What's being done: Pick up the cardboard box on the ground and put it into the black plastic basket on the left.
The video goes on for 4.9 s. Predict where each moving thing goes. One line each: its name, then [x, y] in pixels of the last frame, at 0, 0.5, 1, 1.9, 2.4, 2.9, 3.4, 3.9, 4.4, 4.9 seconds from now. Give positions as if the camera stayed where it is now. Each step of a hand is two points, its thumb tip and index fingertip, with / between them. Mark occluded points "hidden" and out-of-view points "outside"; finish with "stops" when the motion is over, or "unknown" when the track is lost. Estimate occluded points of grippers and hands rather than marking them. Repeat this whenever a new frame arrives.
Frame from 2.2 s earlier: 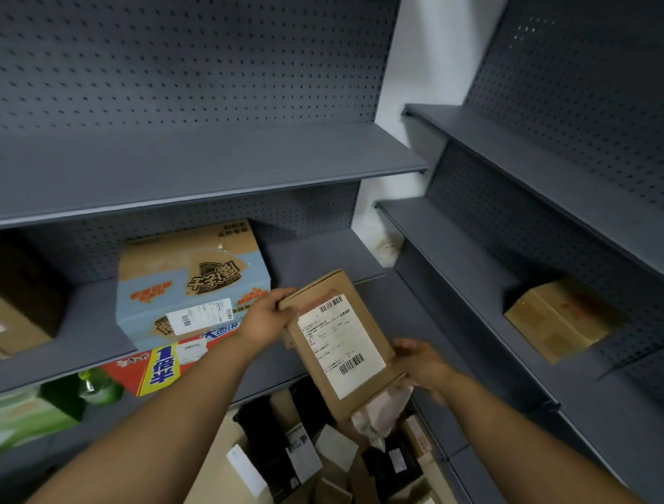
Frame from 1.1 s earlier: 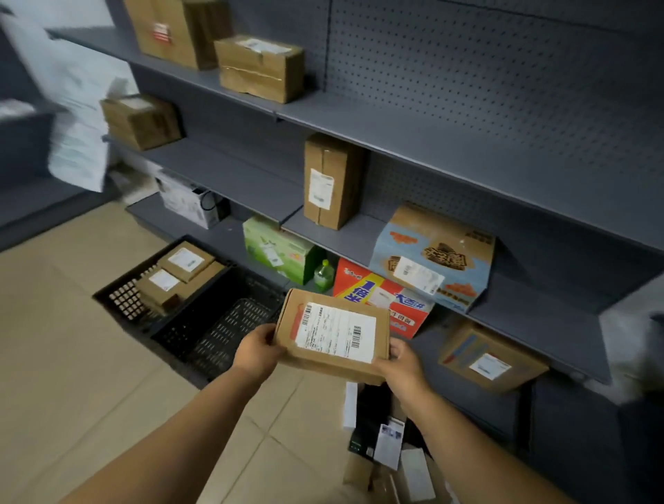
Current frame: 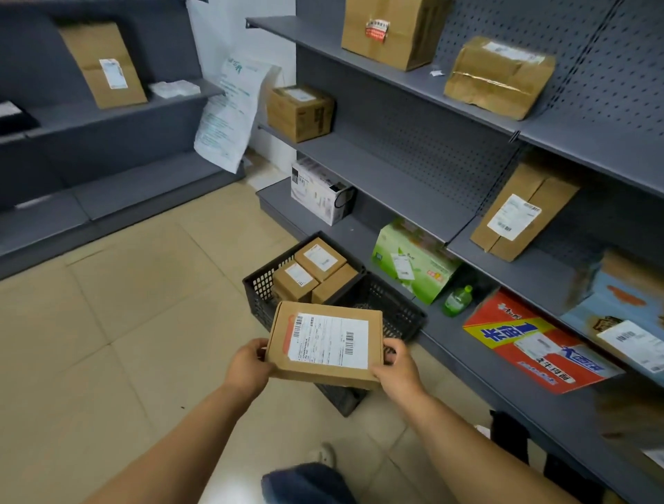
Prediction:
flat brown cardboard box with red-marked label: [326, 343] [338, 281] [368, 261] [360, 308] [360, 322] [363, 322] [365, 320] [364, 320] stops
left hand: [276, 363]/[277, 346] [297, 272]/[299, 261] [334, 239]/[341, 230] [347, 283]/[353, 279] [345, 299]/[351, 289] [347, 298]/[351, 292] [350, 295]/[350, 294] [344, 300]/[348, 294] [343, 301]/[347, 297] [347, 309]/[350, 300]
right hand: [371, 367]/[377, 343] [366, 298]/[377, 292] [392, 274]/[410, 268] [369, 319]/[374, 318] [383, 318]/[385, 317] [360, 334]/[373, 321] [354, 324]/[368, 315] [354, 326]/[367, 315] [354, 335]/[368, 318] [372, 324]/[382, 308]

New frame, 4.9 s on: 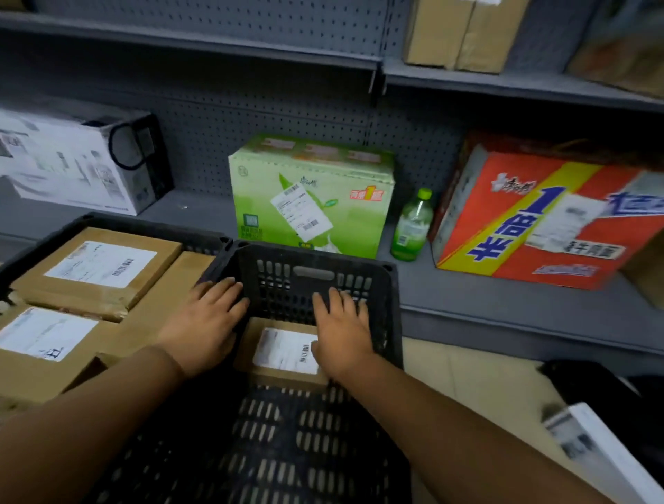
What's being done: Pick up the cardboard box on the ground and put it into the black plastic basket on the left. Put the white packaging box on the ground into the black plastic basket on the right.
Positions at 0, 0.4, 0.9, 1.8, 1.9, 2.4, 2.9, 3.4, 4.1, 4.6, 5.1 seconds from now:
white packaging box with red-marked label: [602, 452] [602, 452] [594, 447] [510, 318] [505, 305] [473, 279] [434, 283] [334, 288] [302, 323] [276, 340] [287, 331]
left hand: [227, 336]/[228, 312] [442, 349]/[441, 310] [480, 418]/[497, 379] [490, 279]/[486, 300] [496, 270]/[499, 295] [433, 295]/[431, 266] [406, 292]/[401, 272] [291, 331]/[288, 313] [238, 299]/[261, 286] [211, 288]/[235, 278] [210, 287]/[235, 280]
right hand: [313, 337]/[317, 286] [478, 350]/[487, 309] [650, 483]/outside [584, 370]/[587, 337] [583, 354]/[584, 316] [516, 324]/[534, 292] [501, 287]/[493, 268] [330, 303]/[384, 255] [267, 341]/[325, 303] [245, 361]/[278, 318] [277, 354]/[270, 307]

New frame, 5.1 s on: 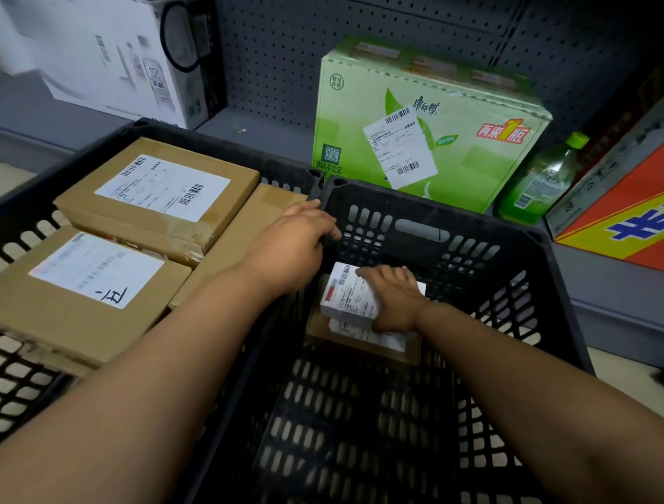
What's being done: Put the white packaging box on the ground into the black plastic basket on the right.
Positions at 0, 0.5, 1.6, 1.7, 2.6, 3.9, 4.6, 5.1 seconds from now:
black packaging bag with shipping label: outside outside outside outside outside [593, 321] [589, 265] [607, 275]
left hand: [309, 235]/[340, 230] [309, 236]/[339, 231] [317, 240]/[338, 238] [320, 247]/[335, 241] outside outside outside outside
right hand: [367, 325]/[359, 267] [354, 317]/[345, 273] [368, 319]/[362, 260] [388, 312]/[381, 249] outside outside outside outside

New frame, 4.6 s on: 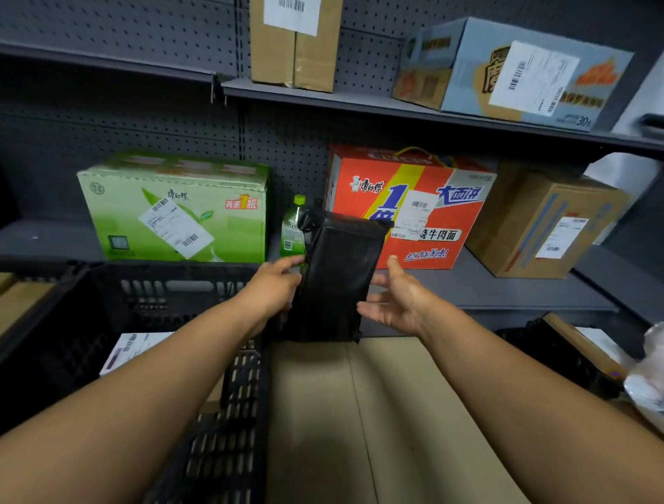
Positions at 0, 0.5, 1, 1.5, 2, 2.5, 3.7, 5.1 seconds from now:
black packaging bag with shipping label: [337, 276] [351, 282] [321, 267] [259, 303] [102, 375] [101, 443] [92, 436] [212, 435]
left hand: [299, 271]/[304, 254] [325, 291]/[316, 276] [301, 266]/[290, 255] [261, 281]/[264, 264] [58, 319]/[68, 298] [47, 327]/[66, 299] [32, 325]/[65, 302] [338, 322]/[344, 279]
right hand: [388, 257]/[358, 282] [371, 287]/[372, 281] [361, 267]/[394, 215] [315, 318]/[299, 243] [188, 379]/[157, 315] [136, 475]/[150, 399] [104, 484]/[88, 412] [396, 327]/[395, 285]

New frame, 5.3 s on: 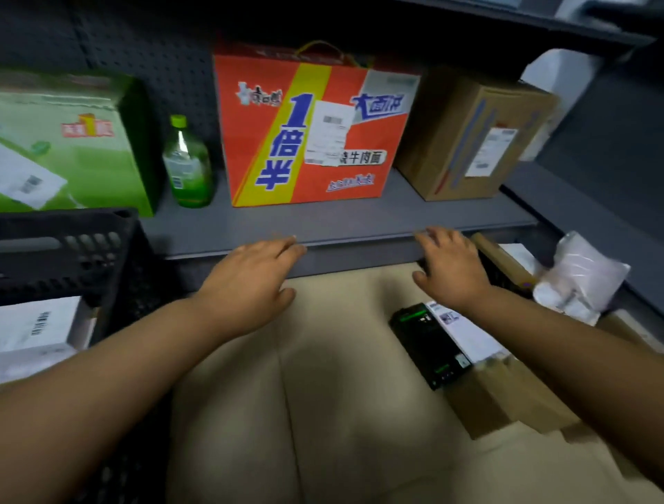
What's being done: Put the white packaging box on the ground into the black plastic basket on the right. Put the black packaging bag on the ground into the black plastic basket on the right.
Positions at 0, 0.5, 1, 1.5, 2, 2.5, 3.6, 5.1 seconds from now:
white packaging box with printed pictures: [467, 333] [464, 322] [463, 322] [405, 289] [269, 266] [200, 231] [180, 184] outside
left hand: [298, 285]/[308, 235] [375, 318]/[384, 283] [365, 322]/[375, 290] [336, 299]/[340, 267] [241, 252]/[246, 250] [158, 217]/[160, 193] [130, 180]/[126, 165] outside
right hand: [413, 271]/[416, 230] [471, 340]/[479, 318] [451, 336]/[469, 312] [396, 315]/[410, 272] [286, 300]/[284, 229] [291, 198]/[279, 226] [251, 225]/[298, 158] outside

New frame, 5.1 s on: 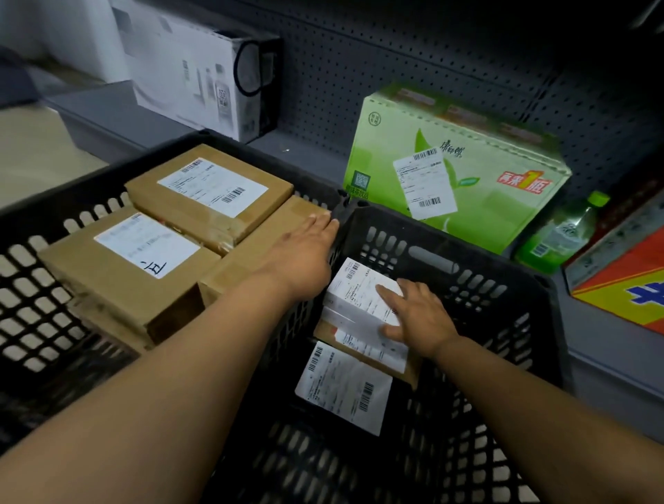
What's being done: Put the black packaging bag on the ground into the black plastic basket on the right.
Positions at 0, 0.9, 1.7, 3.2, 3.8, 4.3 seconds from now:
white packaging box with printed pictures: [368, 294] [373, 295] [390, 307] hidden hidden hidden
left hand: [321, 254]/[335, 211] [320, 255]/[337, 213] [539, 325]/[567, 259] outside outside outside
right hand: [377, 326]/[377, 281] [384, 340]/[373, 282] [578, 358]/[618, 282] outside outside outside

